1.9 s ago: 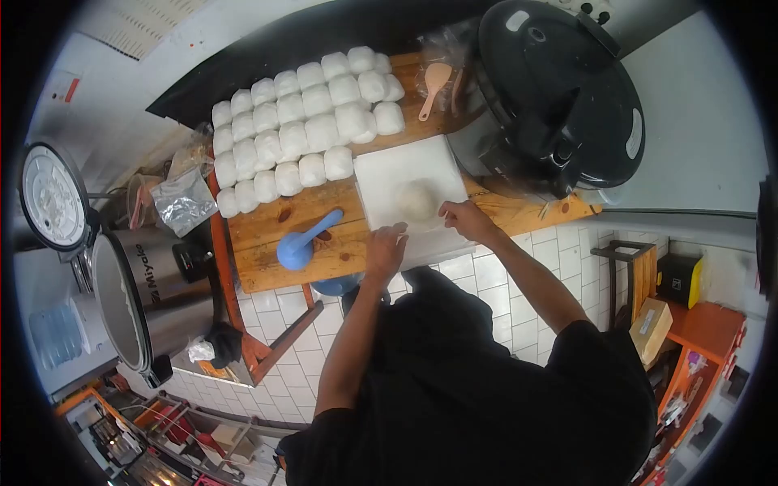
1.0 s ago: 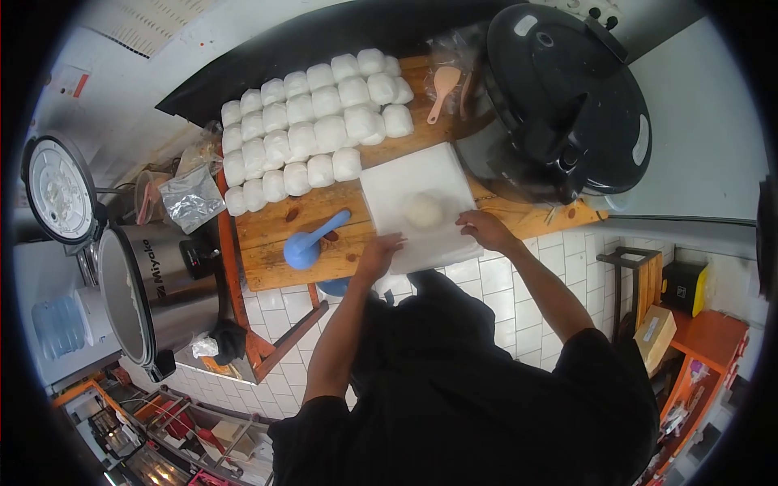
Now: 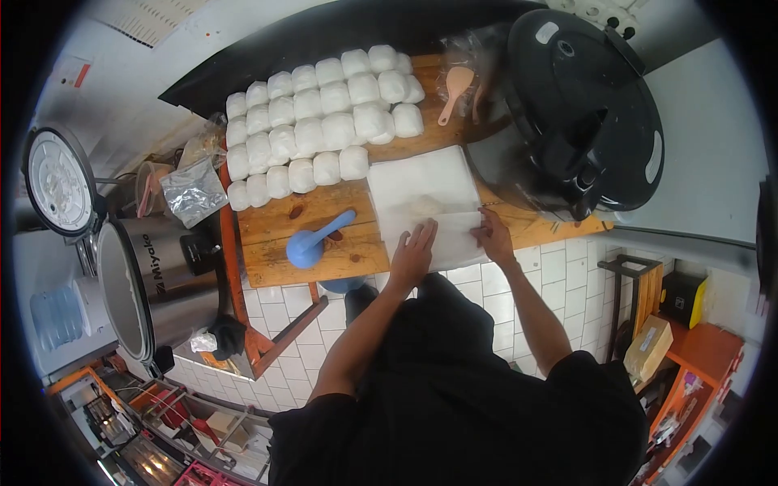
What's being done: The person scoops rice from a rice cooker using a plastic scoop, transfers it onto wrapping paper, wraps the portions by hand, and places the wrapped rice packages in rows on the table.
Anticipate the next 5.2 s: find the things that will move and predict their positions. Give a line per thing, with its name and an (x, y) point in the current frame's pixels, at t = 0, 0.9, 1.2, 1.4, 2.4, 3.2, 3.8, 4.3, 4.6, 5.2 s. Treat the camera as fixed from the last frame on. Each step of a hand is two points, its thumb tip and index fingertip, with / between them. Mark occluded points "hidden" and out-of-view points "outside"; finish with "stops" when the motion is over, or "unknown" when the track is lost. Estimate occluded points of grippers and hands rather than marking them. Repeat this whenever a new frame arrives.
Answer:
rice portion in white wrapping paper: (425, 213) (428, 205) (429, 210) (434, 207) (440, 217) (426, 213) (431, 213) (432, 227) (423, 219) (402, 245)
left hand: (426, 249)/(433, 223) (426, 226)/(430, 209) (424, 218)/(431, 206) (422, 222)/(427, 212) (435, 235)/(437, 221) (404, 216)/(408, 205) (414, 217)/(423, 199) (438, 245)/(438, 215) (421, 244)/(416, 208) (392, 260)/(421, 223)
right hand: (474, 233)/(480, 213) (433, 173)/(430, 169) (451, 223)/(439, 215) (461, 195)/(448, 177) (461, 240)/(452, 223) (454, 224)/(450, 214) (447, 212)/(455, 203) (444, 219)/(441, 218) (428, 203)/(427, 197) (402, 232)/(382, 242)

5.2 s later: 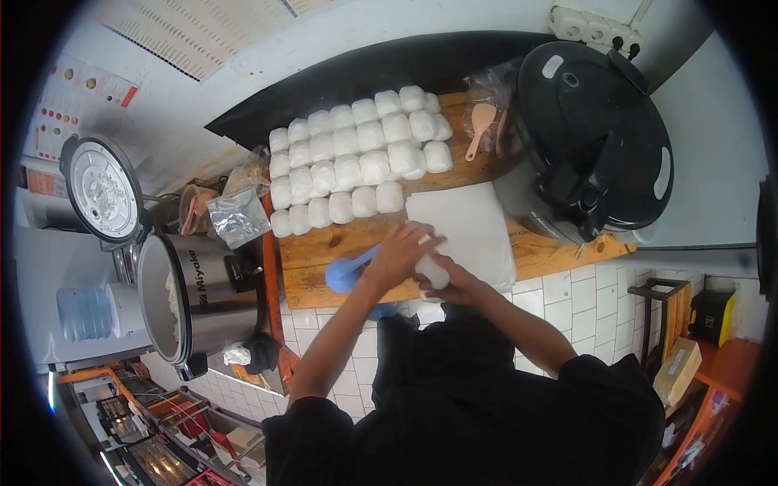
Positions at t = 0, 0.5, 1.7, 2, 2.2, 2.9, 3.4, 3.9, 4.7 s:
blue plastic scoop: (345, 272) (345, 272) (345, 272) (344, 277) (312, 288) (155, 285) (185, 305) (194, 328) (185, 331)
rice portion in white wrapping paper: (432, 271) (431, 153) stops
left hand: (422, 284)/(448, 250) (396, 337)/(384, 315) (357, 347)/(348, 334) (269, 361)/(276, 352) (239, 384)/(236, 378) (202, 373)/(192, 382) stops
right hand: (432, 259)/(414, 268) (437, 145)/(445, 146) (376, 264)/(368, 244) (368, 268)/(365, 256) (334, 289)/(331, 270) (156, 276)/(152, 268) (180, 295)/(181, 290) (197, 309)/(198, 306) (189, 317)/(191, 312)

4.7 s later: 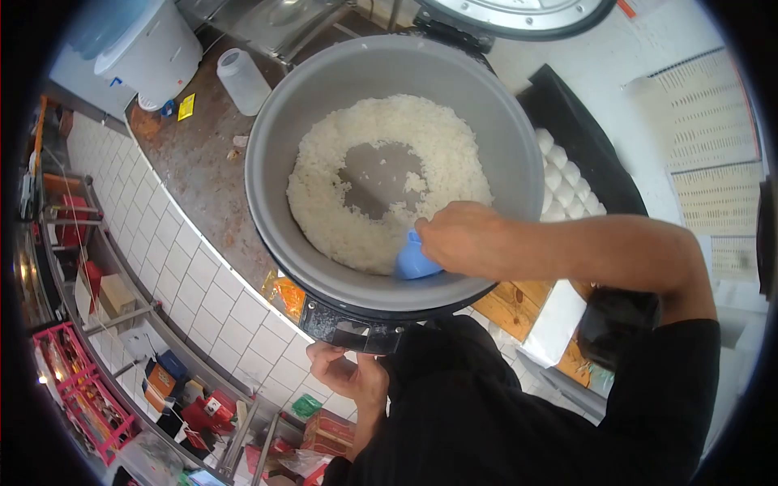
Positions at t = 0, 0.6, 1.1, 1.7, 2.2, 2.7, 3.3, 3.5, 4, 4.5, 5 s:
blue plastic scoop: (417, 255) (362, 227) (583, 288) (566, 328) (555, 318) (554, 321) (515, 283) stops
rice portion in white wrapping paper: hidden (347, 226) (574, 280) (558, 319) (558, 319) (558, 319) (558, 319) (558, 319) (554, 324) stops
left hand: (369, 337)/(339, 350) (366, 339)/(336, 348) (457, 370)/(444, 385) (548, 337)/(554, 325) (537, 351)/(552, 333) (537, 348)/(547, 337) (542, 349)/(541, 343) (548, 341)/(549, 337) (539, 339)/(542, 337) (547, 316)/(547, 310) (552, 347)/(565, 339)
right hand: (442, 241)/(437, 231) (418, 220)/(415, 220) (583, 314)/(575, 316) (568, 341)/(581, 331) (560, 328)/(571, 318) (561, 334)/(572, 319) (537, 298)/(544, 283) (565, 327)/(572, 319) (561, 358)/(563, 354) (564, 341)/(565, 339) (561, 352)/(567, 346)

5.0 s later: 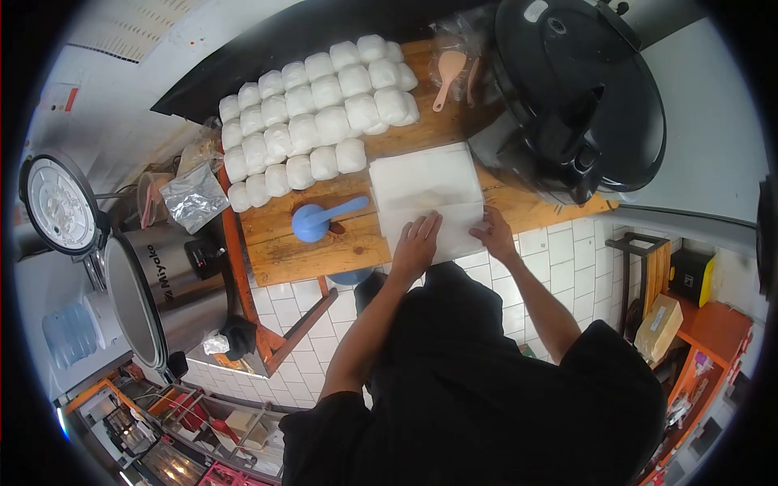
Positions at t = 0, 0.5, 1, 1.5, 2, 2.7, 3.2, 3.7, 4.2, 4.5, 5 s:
rice portion in white wrapping paper: (428, 204) (429, 203) (435, 205) (439, 209) (428, 212) (431, 212) (424, 213) (405, 218) (343, 257) (285, 265) (245, 185)
left hand: (429, 241)/(439, 217) (430, 239)/(438, 214) (429, 209)/(431, 189) (432, 226)/(434, 219) (403, 232)/(405, 215) (408, 224)/(414, 212) (416, 212)/(421, 204) (404, 240)/(400, 215) (332, 274)/(322, 238) (266, 288)/(257, 263) (303, 373)/(294, 364)
right hand: (476, 222)/(482, 206) (454, 175)/(456, 145) (443, 189)/(438, 187) (485, 206)/(476, 196) (454, 223)/(455, 207) (458, 214)/(456, 201) (441, 204)/(446, 207) (412, 198)/(413, 192) (325, 244)/(309, 260) (273, 247)/(271, 242) (223, 193)/(243, 173)

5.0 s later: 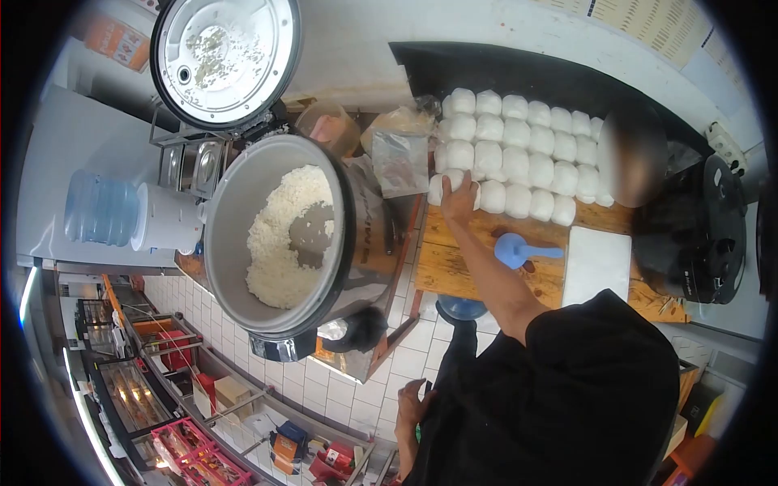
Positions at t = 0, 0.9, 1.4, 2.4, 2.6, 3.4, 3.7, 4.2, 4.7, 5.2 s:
blue plastic scoop: (518, 252) (516, 255) (268, 223) (305, 277) (310, 292) (321, 286) (300, 278) (406, 232) (601, 297) (599, 282)
rice portion in white wrapping paper: hidden hidden hidden hidden hidden hidden (310, 288) (408, 229) (596, 294) (600, 274)
left hand: (435, 392)/(424, 380) (338, 370)/(322, 358) (316, 361)/(259, 363) (314, 351)/(265, 360) (314, 348)/(262, 362) (309, 347)/(266, 362) (301, 349)/(259, 361) (300, 351)/(257, 366) (521, 288)/(520, 271) (580, 306)/(585, 258)
right hand: (443, 178)/(468, 171) (535, 257)/(534, 243) (268, 225)/(263, 203) (306, 266)/(311, 263) (312, 278)/(313, 274) (317, 265)/(316, 261) (288, 259)/(287, 260) (418, 250)/(431, 263) (610, 313)/(612, 297) (598, 296)/(603, 274)

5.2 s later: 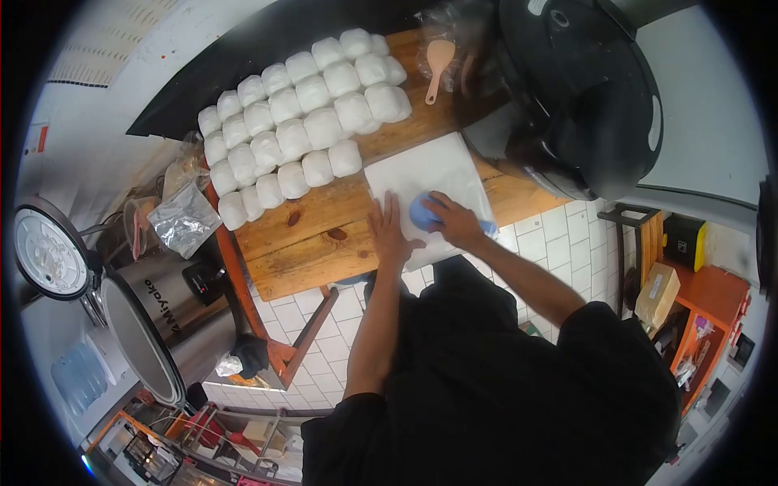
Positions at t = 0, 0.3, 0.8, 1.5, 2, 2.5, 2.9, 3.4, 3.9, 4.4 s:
blue plastic scoop: (428, 211) (432, 203) (431, 198) (316, 218) stops
right hand: (432, 228)/(425, 203) (436, 218)/(433, 191) (431, 212)/(435, 185) (369, 236)/(363, 219) (466, 236)/(464, 226) (464, 219)/(464, 216) (475, 208)/(475, 202) (477, 192)/(477, 190) (482, 216)/(484, 194) (450, 157)/(441, 131)

